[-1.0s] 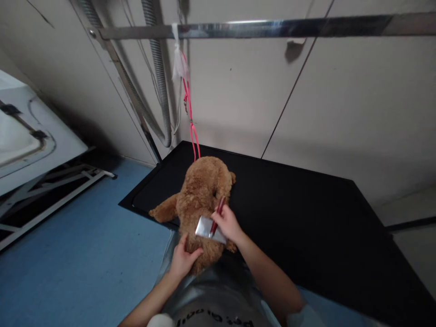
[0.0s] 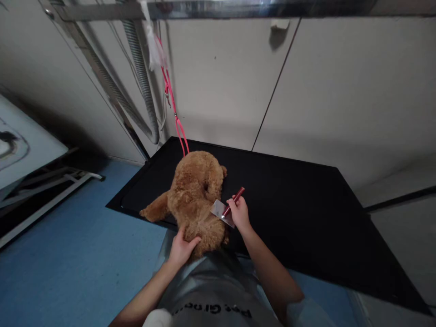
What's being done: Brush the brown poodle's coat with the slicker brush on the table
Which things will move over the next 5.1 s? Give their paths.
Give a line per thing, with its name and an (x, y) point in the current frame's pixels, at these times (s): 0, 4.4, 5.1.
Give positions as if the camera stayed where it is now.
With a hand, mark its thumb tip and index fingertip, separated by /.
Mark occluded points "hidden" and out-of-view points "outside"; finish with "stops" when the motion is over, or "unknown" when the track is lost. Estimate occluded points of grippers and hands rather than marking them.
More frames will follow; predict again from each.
slicker brush with red handle: (227, 211) hidden (193, 204)
brown poodle: (196, 200) (201, 204) (194, 209)
left hand: (197, 237)/(188, 225) (196, 232)/(199, 230) (196, 246)/(202, 235)

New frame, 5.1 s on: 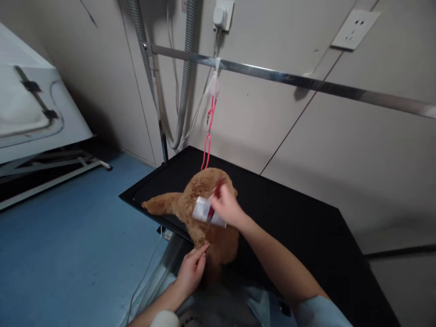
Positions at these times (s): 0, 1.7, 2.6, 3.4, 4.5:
slicker brush with red handle: (211, 211) (224, 217) (206, 292) (208, 260) (210, 265)
brown poodle: (206, 216) (202, 213) (203, 212) (204, 207) hidden
left hand: (203, 252)/(210, 244) (186, 251)/(188, 254) (184, 244)/(187, 241) (184, 241)/(189, 238) unknown
right hand: (212, 197)/(215, 194) (227, 211)/(230, 209) (211, 313)/(212, 309) (204, 284)/(198, 279) (200, 305)/(193, 298)

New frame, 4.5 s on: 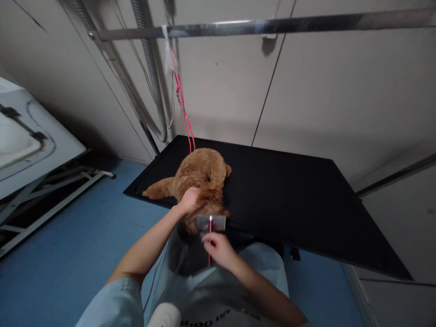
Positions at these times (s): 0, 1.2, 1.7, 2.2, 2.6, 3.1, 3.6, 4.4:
slicker brush with red handle: (211, 228) (194, 269) (195, 245) (195, 235) (194, 228) (182, 275) (190, 230) (175, 273)
right hand: (206, 257)/(200, 253) (196, 269)/(189, 272) (194, 263)/(186, 265) unknown

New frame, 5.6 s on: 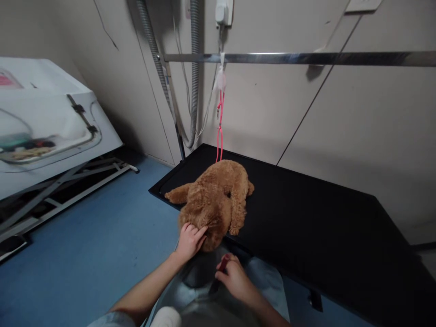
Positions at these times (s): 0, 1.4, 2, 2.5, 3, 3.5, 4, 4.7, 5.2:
slicker brush with red handle: (220, 271) (209, 222) (215, 224) (221, 218) (230, 210) (219, 217) (218, 219) (225, 212) (213, 224)
left hand: (203, 234)/(207, 228) (191, 229)/(193, 233) (192, 225)/(195, 230) (193, 223)/(195, 226) (193, 222)/(195, 225) (195, 223)/(197, 227) (196, 229)/(201, 232) (202, 235)/(197, 228) (201, 234)/(201, 234)
right hand: (217, 269)/(217, 267) (217, 209)/(217, 205) (222, 217)/(224, 214) (227, 213)/(228, 210) (227, 210)/(227, 208) (227, 212)/(227, 211) (230, 210)/(231, 209) (229, 206)/(230, 206) (224, 208)/(226, 207)

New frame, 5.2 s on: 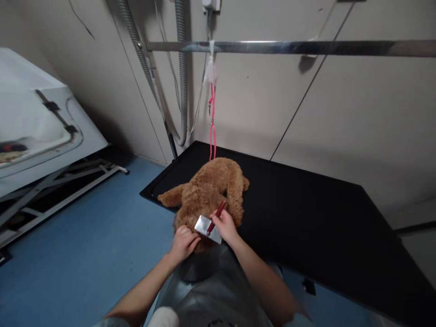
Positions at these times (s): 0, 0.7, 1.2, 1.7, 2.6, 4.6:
slicker brush with red handle: (211, 226) (229, 208) (269, 267) (214, 218) (224, 211) (228, 214)
left hand: (199, 237)/(199, 237) (198, 234)/(197, 235) (197, 233)/(196, 235) (198, 234)/(190, 239) (195, 230)/(191, 231) (205, 220)/(200, 215)
right hand: (221, 209)/(223, 208) (227, 206)/(229, 205) (261, 238)/(259, 254) (219, 201)/(223, 201) (229, 205)/(231, 205) (231, 209)/(231, 210)

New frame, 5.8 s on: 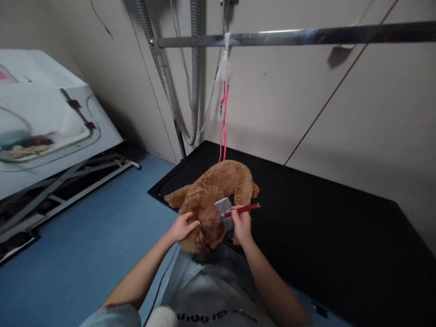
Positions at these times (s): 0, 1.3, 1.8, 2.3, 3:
slicker brush with red handle: hidden (209, 219) (213, 202) (219, 191) (211, 193)

